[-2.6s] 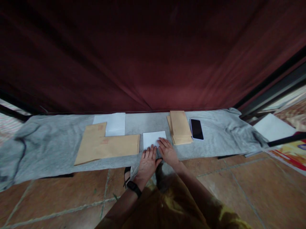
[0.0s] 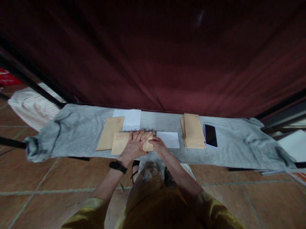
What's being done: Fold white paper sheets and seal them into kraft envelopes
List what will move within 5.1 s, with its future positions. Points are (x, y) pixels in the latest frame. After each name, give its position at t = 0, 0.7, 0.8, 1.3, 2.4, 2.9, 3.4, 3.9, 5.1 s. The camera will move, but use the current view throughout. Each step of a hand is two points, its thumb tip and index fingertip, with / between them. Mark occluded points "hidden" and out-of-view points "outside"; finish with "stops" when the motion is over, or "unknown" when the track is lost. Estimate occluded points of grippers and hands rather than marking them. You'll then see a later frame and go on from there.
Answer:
folded white paper sheet: (168, 139) (168, 139) (168, 139) (168, 139) (171, 142) (169, 142) (165, 144) (164, 145) (161, 144)
kraft envelope: (132, 142) (131, 145) (131, 145) (133, 144) (132, 144) (133, 143) (135, 142) (136, 143) (144, 143)
left hand: (146, 151)/(150, 133) (143, 149)/(148, 132) (142, 149)/(147, 132) (144, 150)/(146, 130) (144, 150)/(146, 131) (145, 151)/(148, 131) (147, 151)/(149, 131) (147, 151)/(150, 132) (155, 153)/(159, 134)
right hand: (148, 141)/(147, 141) (153, 138)/(151, 138) (159, 139)/(157, 138) (174, 144)/(179, 139) (180, 145)/(179, 142) (178, 142)/(177, 141) (173, 146)/(171, 147) (174, 145)/(172, 147) (164, 146)/(161, 145)

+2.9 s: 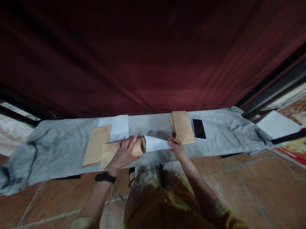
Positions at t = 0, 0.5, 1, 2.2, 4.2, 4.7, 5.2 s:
folded white paper sheet: (158, 144) (156, 146) (155, 147) (153, 147) (157, 143) hidden hidden
kraft envelope: (122, 151) (123, 151) (124, 151) (133, 149) (138, 146) (147, 132) (150, 133)
left hand: (137, 156)/(136, 136) (138, 156)/(138, 136) (139, 157)/(139, 136) (147, 157)/(148, 137) (150, 158)/(151, 138) (148, 151)/(141, 145) (151, 150)/(145, 143)
right hand: (168, 142)/(167, 141) (164, 146)/(162, 148) (164, 145)/(163, 148) (155, 148)/(153, 148) (156, 148)/(155, 147) unknown

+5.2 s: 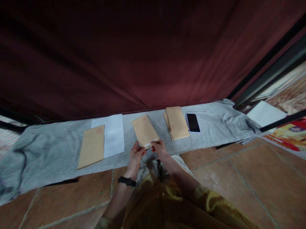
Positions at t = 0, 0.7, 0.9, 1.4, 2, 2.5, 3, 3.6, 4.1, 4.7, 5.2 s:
right hand: (150, 141)/(152, 143) (155, 147)/(151, 144) (154, 148)/(151, 146) (154, 145)/(152, 145) (154, 143)/(153, 144) (147, 154)/(144, 146) (151, 154)/(147, 146) (154, 152)/(151, 143) (149, 155)/(147, 146) (152, 152)/(148, 145) (152, 140)/(150, 141)

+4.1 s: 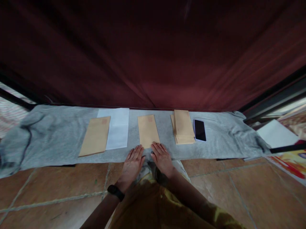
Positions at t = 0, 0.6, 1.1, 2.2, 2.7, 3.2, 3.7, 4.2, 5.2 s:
kraft envelope: (148, 130) (148, 131) (151, 124) (152, 130) stops
left hand: (144, 158)/(144, 149) (144, 145)/(138, 138) (155, 139)/(149, 132) (146, 146)/(144, 141) (151, 149)/(153, 144) (149, 156)/(150, 148) (150, 156)/(151, 148) (149, 156)/(151, 148) (154, 158)/(153, 147)
right hand: (152, 155)/(151, 146) (154, 153)/(152, 145) (157, 141)/(155, 141) (158, 151)/(154, 146) (155, 155)/(151, 148) (160, 154)/(157, 145) (157, 151)/(155, 143) (152, 144)/(150, 137) (162, 144)/(162, 137)

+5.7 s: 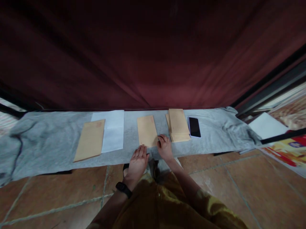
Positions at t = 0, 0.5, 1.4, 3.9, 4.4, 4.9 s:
kraft envelope: (147, 131) (145, 125) (146, 131) stops
left hand: (148, 155)/(147, 147) (148, 141)/(147, 134) (148, 149)/(151, 151) (171, 139)/(173, 135) (173, 141)/(172, 133) (172, 140)/(175, 135)
right hand: (159, 142)/(158, 137) (155, 135)/(152, 133) (155, 144)/(154, 143) (185, 141)/(184, 134) (185, 141)/(186, 134) (186, 139)/(186, 133)

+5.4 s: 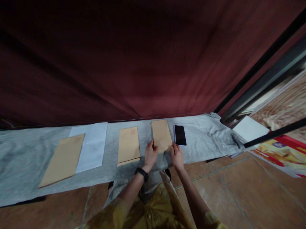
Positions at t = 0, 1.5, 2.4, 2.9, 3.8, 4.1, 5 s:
kraft envelope: (129, 145) (129, 145) (129, 145) (129, 145) (129, 145) (129, 145) (133, 138)
left hand: (157, 148)/(156, 141) (155, 137)/(152, 130) (142, 172)/(143, 159) (134, 178)/(133, 164) (126, 178)/(125, 165) (120, 170)/(123, 162) (130, 158)/(129, 150)
right hand: (173, 148)/(171, 143) (166, 133)/(163, 129) (152, 157)/(147, 151) (136, 171)/(133, 162) (132, 174)/(130, 163) (133, 172)/(131, 163) (134, 166)/(133, 158)

